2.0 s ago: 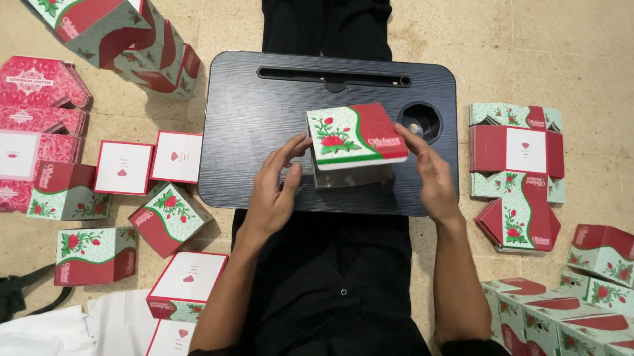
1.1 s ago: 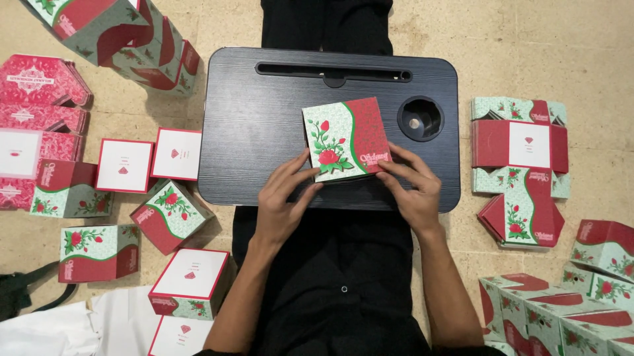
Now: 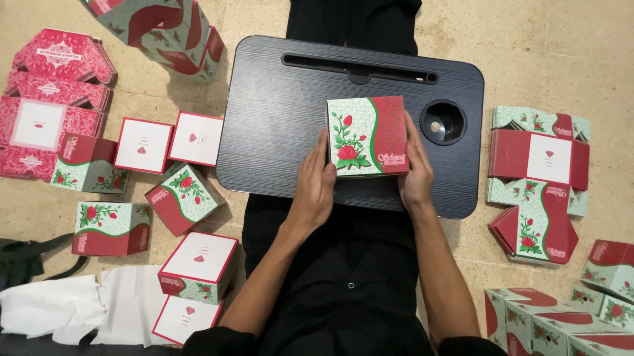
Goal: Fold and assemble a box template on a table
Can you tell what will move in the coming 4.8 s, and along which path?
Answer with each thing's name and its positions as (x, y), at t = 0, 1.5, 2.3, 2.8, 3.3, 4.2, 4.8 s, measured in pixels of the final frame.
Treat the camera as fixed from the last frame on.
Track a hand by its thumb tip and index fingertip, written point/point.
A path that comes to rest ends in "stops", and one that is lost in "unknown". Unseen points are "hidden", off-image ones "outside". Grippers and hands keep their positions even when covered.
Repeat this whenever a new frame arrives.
red and green floral box: (368, 136) (177, 142) (182, 139) (184, 131) (179, 128) (176, 124) (181, 123)
left hand: (330, 164)/(324, 131) (161, 170)/(143, 182) (227, 160)/(190, 135) (212, 153)/(191, 131) (222, 144)/(191, 129) (208, 145)/(191, 124) (209, 141)/(202, 133)
right hand: (411, 142)/(408, 113) (405, 152)/(379, 143) (396, 148)/(377, 140) (392, 147)/(377, 140) stops

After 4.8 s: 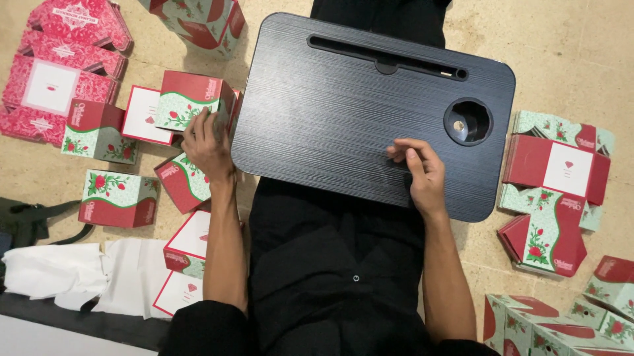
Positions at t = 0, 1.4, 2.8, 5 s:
red and green floral box: (195, 103) (212, 108) stops
flat floral box template: (553, 193) (553, 193) (553, 193) (510, 201)
left hand: (222, 124)/(216, 114) (236, 140)/(161, 104) (388, 180)/(390, 159) (430, 276)/(437, 236)
right hand: (410, 149)/(397, 141) (409, 151)/(397, 144) (519, 253)/(534, 228) outside

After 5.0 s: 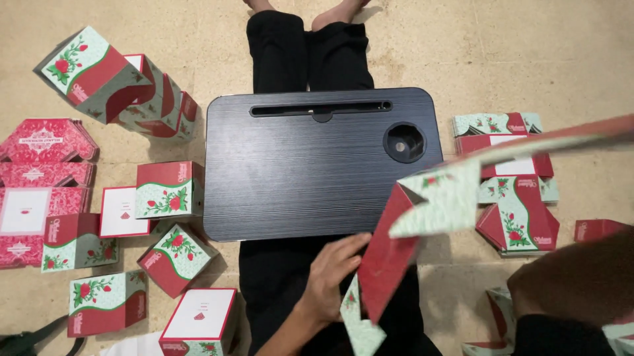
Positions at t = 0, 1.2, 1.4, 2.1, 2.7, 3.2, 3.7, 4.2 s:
flat floral box template: (436, 203) (339, 241) (337, 241) (332, 237) (331, 233) (329, 229) (331, 229) (334, 228)
left hand: (367, 297)/(359, 259) (323, 179)/(317, 157) (326, 175)/(319, 148) (324, 174)/(319, 148) (322, 170)/(318, 143) stops
right hand: (589, 133)/outside (331, 173)/(325, 147) (332, 156)/(327, 135) (328, 146)/(321, 139) (328, 138)/(320, 129) (379, 129)/(396, 110) (374, 128)/(385, 117) (315, 156)/(320, 132)

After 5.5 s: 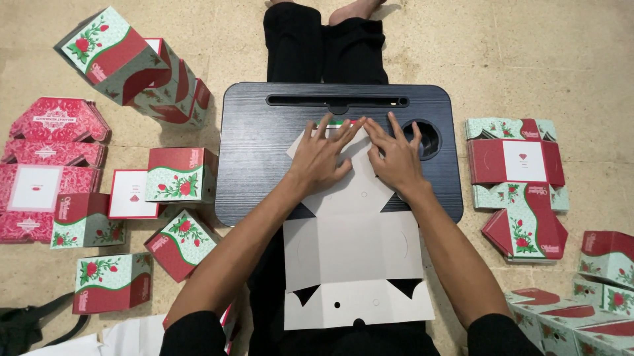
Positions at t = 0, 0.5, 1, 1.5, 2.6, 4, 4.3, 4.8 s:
flat floral box template: (351, 222) (349, 221) (348, 221) (345, 219) (342, 212) stops
left hand: (348, 162)/(364, 120) (343, 153)/(340, 116) (324, 151)/(335, 111) (347, 153)/(347, 130) (351, 150)/(360, 132) (349, 148)/(355, 136) (350, 148)/(355, 135) (348, 141)/(352, 130)
right hand: (374, 148)/(363, 125) (373, 148)/(362, 124) (392, 135)/(385, 121) (394, 136)/(388, 116) (360, 124)/(385, 81) (359, 128)/(385, 78) (358, 119)/(382, 81) (364, 169)/(369, 127)

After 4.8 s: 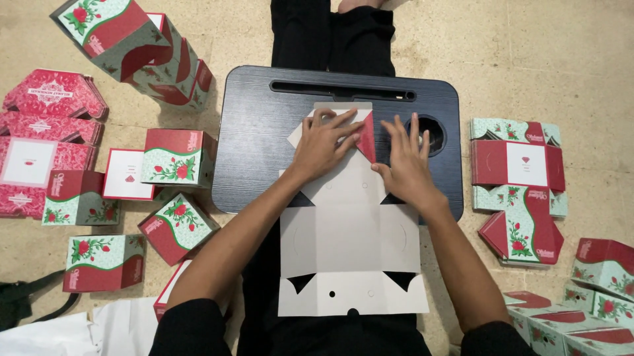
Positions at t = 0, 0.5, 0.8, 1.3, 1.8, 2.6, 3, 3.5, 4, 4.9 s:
left hand: (359, 137)/(362, 126) (327, 108)/(348, 120) (323, 101)/(336, 106) (290, 140)/(286, 142) (297, 137)/(286, 137) (327, 153)/(330, 140) (316, 139)/(322, 130) (317, 137)/(319, 126) (320, 127)/(320, 118) (325, 161)/(320, 122)
right hand: (372, 166)/(381, 124) (328, 168)/(337, 141) (324, 169)/(318, 143) (330, 169)/(317, 144) (335, 166)/(328, 141) (348, 160)/(336, 135) (346, 161)/(336, 139) (350, 158)/(339, 141) stops

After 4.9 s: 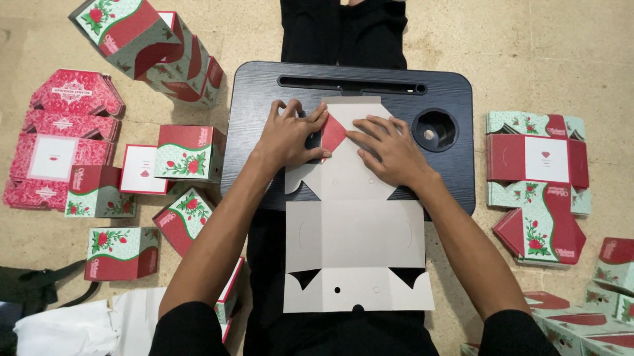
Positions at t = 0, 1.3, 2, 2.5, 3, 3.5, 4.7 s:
flat floral box template: (355, 204) (353, 205) (353, 205) (350, 204) (351, 204) (351, 195) (350, 192)
left hand: (332, 155)/(327, 116) (325, 137)/(325, 118) (332, 164)/(328, 117) (330, 163)/(326, 117) (341, 159)/(317, 103) (315, 137)/(313, 119) (352, 206)/(359, 179)
right hand: (358, 151)/(347, 135) (357, 152)/(345, 138) (358, 150)/(348, 138) (390, 123)/(394, 119) (389, 121)/(393, 116) (402, 121)/(406, 113) (407, 170)/(391, 168)

